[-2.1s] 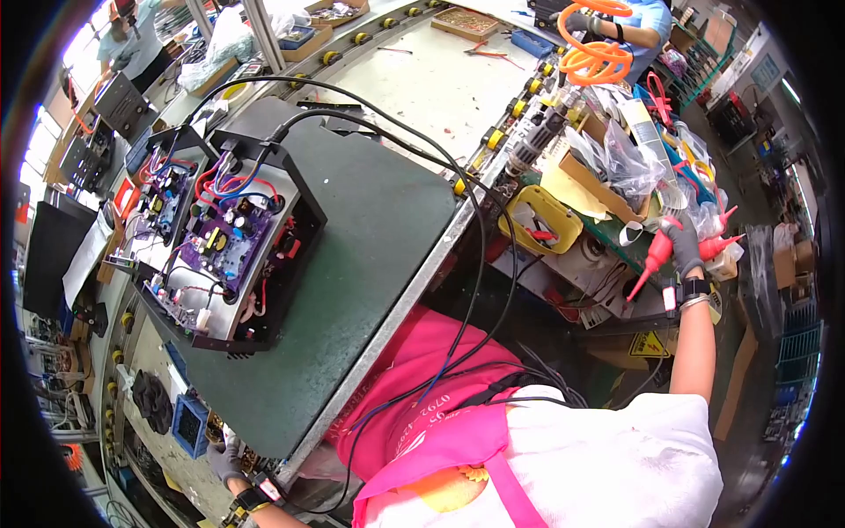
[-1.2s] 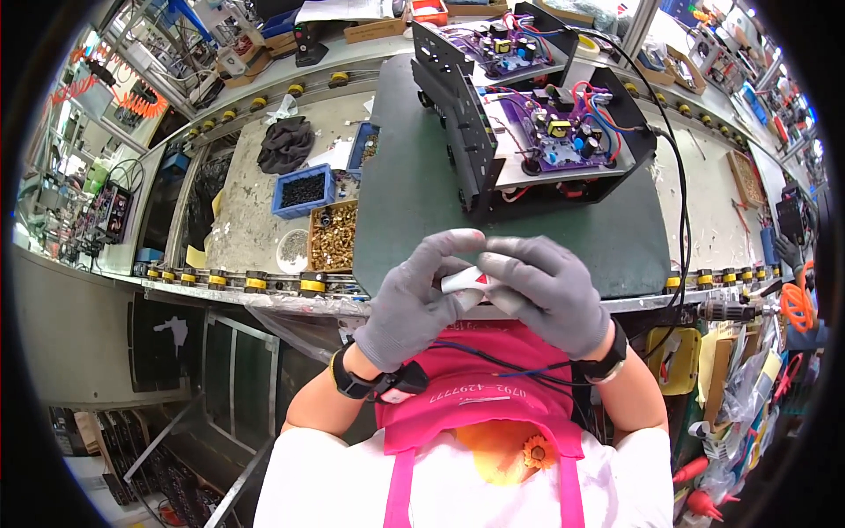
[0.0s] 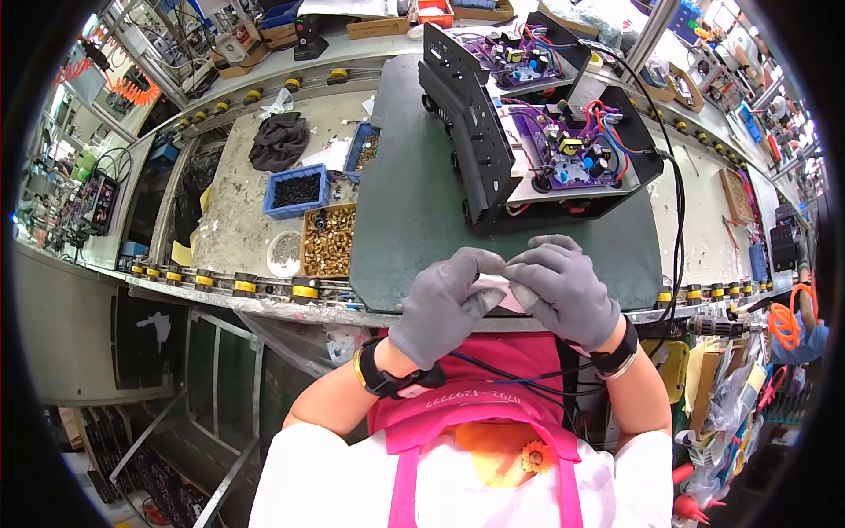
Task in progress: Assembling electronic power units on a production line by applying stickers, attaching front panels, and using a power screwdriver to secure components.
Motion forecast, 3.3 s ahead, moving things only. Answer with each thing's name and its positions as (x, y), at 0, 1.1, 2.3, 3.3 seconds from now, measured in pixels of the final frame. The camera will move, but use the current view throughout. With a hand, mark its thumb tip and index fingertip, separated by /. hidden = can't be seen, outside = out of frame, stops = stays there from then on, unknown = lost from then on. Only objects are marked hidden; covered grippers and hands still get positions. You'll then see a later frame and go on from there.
small white sticker sheet: (496, 290) (500, 299) (517, 305) (333, 339)
left hand: (499, 293)/(494, 264) (491, 306)/(504, 284) (516, 308)/(518, 281) (324, 344)/(324, 333)
right hand: (517, 290)/(510, 272) (585, 113)/(585, 114) (543, 307)/(542, 298) (531, 264)/(524, 261)

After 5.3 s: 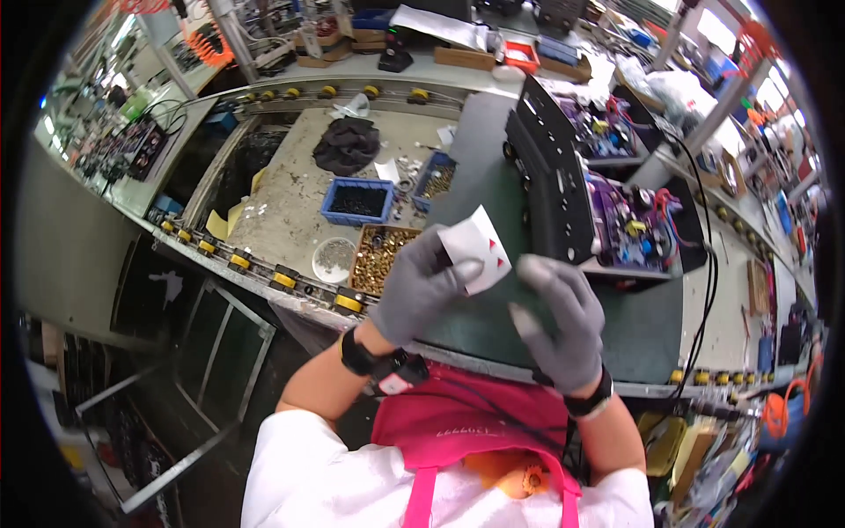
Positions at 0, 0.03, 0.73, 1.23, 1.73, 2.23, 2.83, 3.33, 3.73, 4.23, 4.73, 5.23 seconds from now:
small white sticker sheet: (475, 251) (482, 264) (510, 328) (553, 283) (516, 280) (533, 290) (530, 360) (540, 359) (546, 356) (545, 366) (524, 384) (367, 361)
round sticker with red triangle: hidden hidden hidden hidden (536, 278) (556, 285) hidden hidden hidden (570, 321) (554, 344) (572, 343)
left hand: (471, 265)/(472, 240) (480, 282)/(481, 256) (517, 337)/(518, 323) (554, 300)/(546, 279) (512, 293)/(511, 264) (530, 304)/(525, 269) (527, 366)/(528, 340) (541, 360)/(545, 338) (544, 362)/(552, 343) (547, 373)/(554, 316) (529, 391)/(543, 329) (354, 361)/(357, 355)
right hand: (527, 311)/(532, 282) (521, 305)/(528, 272) (538, 336)/(532, 312) (585, 275)/(572, 262) (608, 116)/(607, 116) (592, 286)/(594, 242) (554, 371)/(547, 355) (561, 372)/(559, 357) (569, 363)/(569, 352) (591, 341)/(598, 317) (563, 346)/(553, 338) (580, 350)/(571, 343)

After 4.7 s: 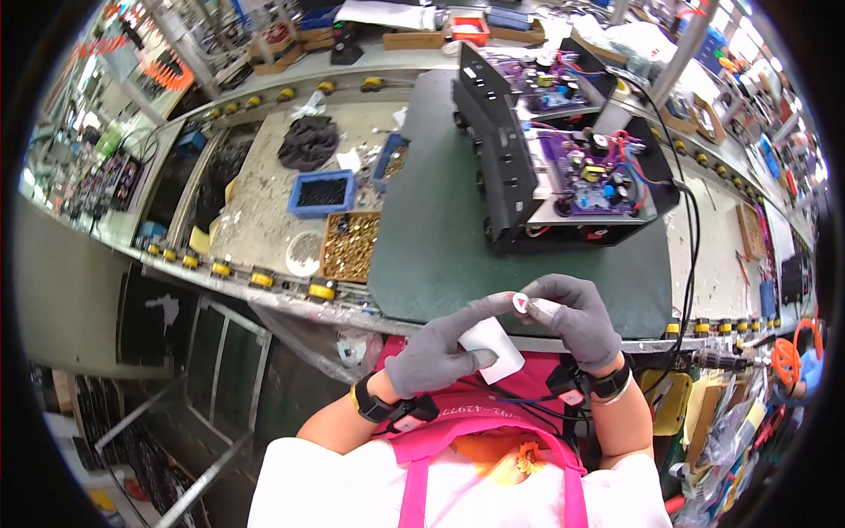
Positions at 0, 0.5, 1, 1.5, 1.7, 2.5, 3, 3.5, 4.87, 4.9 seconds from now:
black power unit with purple circuit board: (578, 182) (578, 182) (578, 182) (578, 183) (531, 220) (470, 283) (460, 243) (446, 189) (496, 193) (496, 193)
black power unit with purple circuit board: (541, 86) (541, 86) (541, 86) (541, 86) (541, 86) (541, 86) (541, 86) (602, 167) (591, 162) (591, 162)
small white sticker sheet: (492, 348) (350, 347) hidden hidden hidden hidden hidden hidden hidden hidden
round sticker with red triangle: (520, 304) (541, 301) (560, 311) (639, 304) (700, 261) (561, 137) hidden hidden hidden hidden
left hand: (499, 356)/(506, 289) (337, 349)/(340, 343) (338, 319)/(337, 305) (510, 234)/(478, 182) (456, 276)/(429, 216) (397, 324)/(378, 321) (380, 264)/(357, 250) (373, 155)/(380, 145) (601, 423)/(634, 366) (617, 434)/(650, 375)
right hand: (530, 304)/(520, 299) (550, 308)/(541, 301) (571, 317)/(561, 311) (639, 323)/(638, 306) (705, 255)/(701, 257) (562, 136)/(565, 146) (632, 121)/(636, 127) (557, 352)/(567, 328) (767, 431)/(772, 429) (762, 414)/(771, 410)

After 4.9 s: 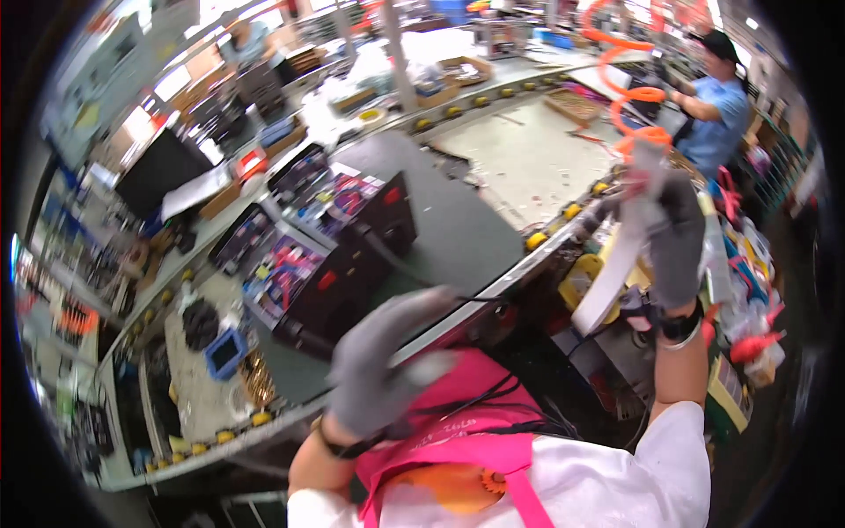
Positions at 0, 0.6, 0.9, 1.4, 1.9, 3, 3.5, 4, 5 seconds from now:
barcode label strip with pink binder clip: (634, 218) (304, 348) (286, 362) (338, 406) (350, 378) (341, 362) (345, 397) (351, 412) (353, 409)
left hand: (443, 360)/(430, 301) (291, 335)/(307, 294) (223, 332)/(245, 281) (375, 385)/(328, 334) (400, 368)/(361, 323) (381, 341)/(343, 314) (380, 375)/(346, 339) (396, 390)/(366, 357) (402, 384)/(371, 346)
right hand: (642, 204)/(648, 191) (384, 331)/(359, 327) (406, 385)/(382, 370) (397, 335)/(385, 340) (418, 318)/(404, 284) (374, 310)/(364, 307) (351, 306)/(344, 308) (323, 298)/(319, 305) (369, 303)/(353, 284)

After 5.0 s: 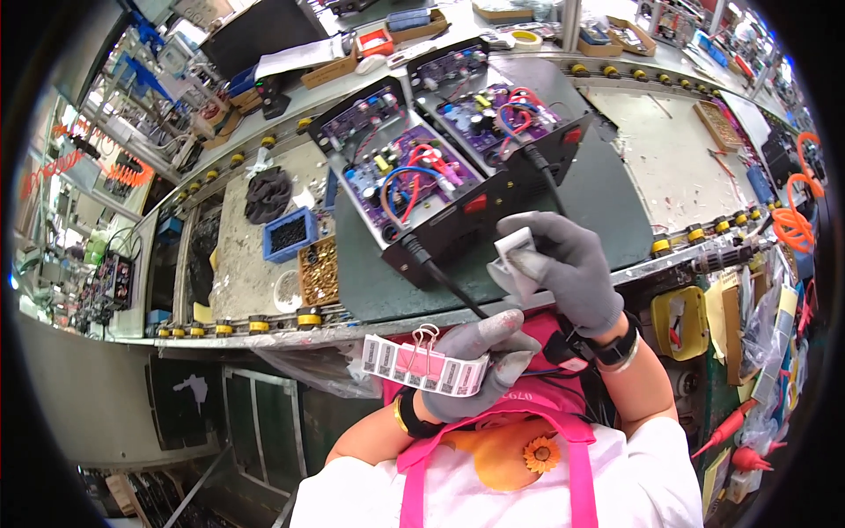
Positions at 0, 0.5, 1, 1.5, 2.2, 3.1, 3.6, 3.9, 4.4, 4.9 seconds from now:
barcode label strip with pink binder clip: (452, 374) (550, 313) (535, 297) (536, 291) (534, 293) (535, 296) (545, 313) (613, 327) (705, 386) hidden
left hand: (517, 361)/(511, 311) (610, 319)/(612, 261) (589, 297)/(583, 245) (596, 290)/(586, 234) (593, 289)/(586, 237) (595, 291)/(594, 240) (600, 325)/(611, 277) (614, 372)/(633, 357) (503, 379)/(518, 355) (411, 280)/(397, 266)
right hand: (516, 253)/(503, 221) (603, 183)/(599, 181) (564, 167)/(554, 165) (548, 153)/(536, 156) (550, 150)/(540, 154) (546, 145)/(534, 156) (588, 187)/(608, 173) (614, 359)/(635, 285) (772, 352)/(787, 333) (554, 153)/(568, 110)

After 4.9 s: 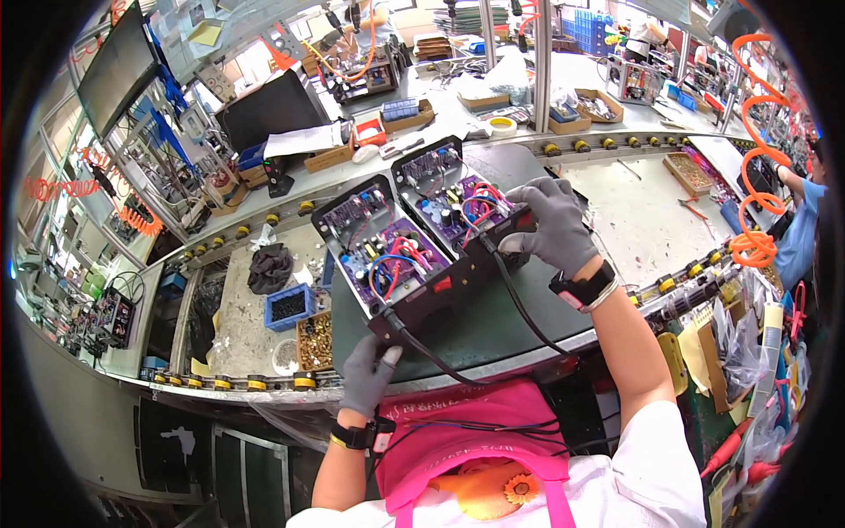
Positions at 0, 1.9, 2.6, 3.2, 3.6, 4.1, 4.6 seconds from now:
black power unit with purple circuit board: (389, 261) (429, 282) (412, 270) (423, 285) (425, 280) (423, 274) (423, 274)
black power unit with purple circuit board: (465, 209) (527, 183) (483, 181) (499, 179) stops
left hand: (395, 349)/(383, 337) (380, 333)/(384, 304) (456, 308)/(414, 308) (420, 268)/(394, 278) (413, 266)/(401, 268) (444, 315)/(434, 296) (439, 338)/(431, 323)
right hand: (513, 236)/(523, 197) (498, 188)/(511, 177) (494, 185)/(490, 161) (740, 446)/(749, 446) (739, 426)/(741, 428) (715, 328)/(726, 320) (767, 363)/(772, 366)

